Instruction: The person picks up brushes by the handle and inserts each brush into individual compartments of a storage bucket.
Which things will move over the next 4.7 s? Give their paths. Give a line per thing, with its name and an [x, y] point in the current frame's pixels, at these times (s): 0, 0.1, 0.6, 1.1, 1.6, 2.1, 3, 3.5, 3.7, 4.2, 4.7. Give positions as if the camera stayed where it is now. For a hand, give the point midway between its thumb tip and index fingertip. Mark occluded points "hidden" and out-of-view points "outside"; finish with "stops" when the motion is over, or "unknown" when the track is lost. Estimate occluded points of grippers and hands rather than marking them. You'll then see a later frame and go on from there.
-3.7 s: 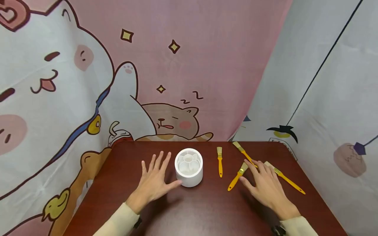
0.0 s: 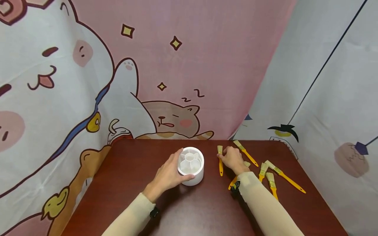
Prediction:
yellow-handled paintbrush: [220, 161] [221, 160] [220, 161] [223, 162] [222, 162] [221, 162] [217, 159] [215, 158] [215, 158] [210, 157] [203, 156]
right hand: [225, 155] [225, 156] [225, 156] [225, 158] [224, 158] [224, 157] [220, 152] [218, 152] [217, 152] [213, 151] [207, 153]

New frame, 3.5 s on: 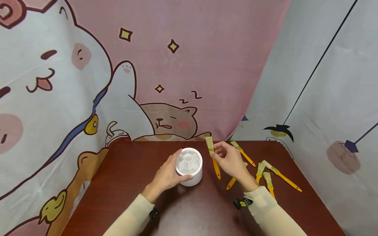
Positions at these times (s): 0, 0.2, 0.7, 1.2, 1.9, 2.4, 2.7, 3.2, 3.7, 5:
yellow-handled paintbrush: [213, 158] [212, 158] [208, 156] [201, 156] [197, 159] [196, 162] [194, 164] [194, 167] [193, 169] [190, 171]
right hand: [216, 153] [215, 152] [210, 151] [205, 153] [202, 158] [200, 161] [199, 165] [198, 170] [197, 172] [207, 173]

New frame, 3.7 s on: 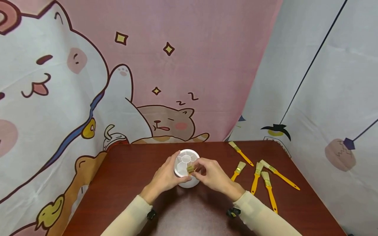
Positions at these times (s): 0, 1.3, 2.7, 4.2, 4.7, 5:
yellow-handled paintbrush: [191, 170] [188, 172] [187, 172] [180, 170] [176, 166] [176, 165]
right hand: [195, 173] [205, 174] [230, 165] [245, 170] [244, 175] [244, 176]

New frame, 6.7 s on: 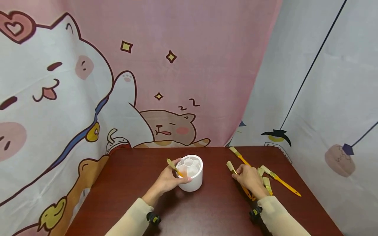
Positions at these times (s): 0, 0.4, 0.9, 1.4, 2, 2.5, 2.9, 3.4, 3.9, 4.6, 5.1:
yellow-handled paintbrush: [239, 179] [238, 177] [237, 176] [236, 175] [234, 173] [232, 172] [230, 171] [227, 171] [224, 169] [220, 167] [216, 164]
right hand: [240, 176] [239, 174] [238, 173] [237, 171] [235, 168] [233, 167] [231, 166] [228, 166] [225, 166] [223, 164] [220, 164]

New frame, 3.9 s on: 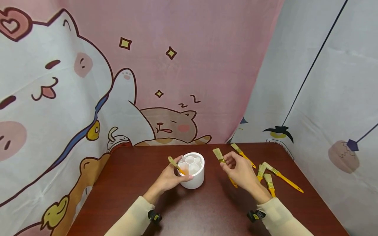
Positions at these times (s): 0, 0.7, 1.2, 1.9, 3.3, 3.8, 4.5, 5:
yellow-handled paintbrush: [226, 167] [222, 165] [217, 162] [210, 158] [197, 165] [195, 166] [193, 170] [191, 171]
right hand: [227, 163] [224, 162] [222, 162] [215, 158] [201, 165] [200, 169] [198, 172] [197, 173]

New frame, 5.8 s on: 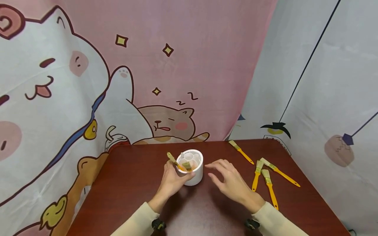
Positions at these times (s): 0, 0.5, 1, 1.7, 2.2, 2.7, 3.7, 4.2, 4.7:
yellow-handled paintbrush: [176, 163] [176, 163] [176, 162] [175, 160] [175, 158] [175, 157] [177, 155] stops
yellow-handled paintbrush: [188, 168] [188, 168] [186, 168] [184, 168] [183, 168] [183, 166] [181, 166] stops
right hand: [211, 172] [224, 171] [227, 172] [235, 170] [242, 168] [250, 167] [263, 166] [267, 172] [265, 173]

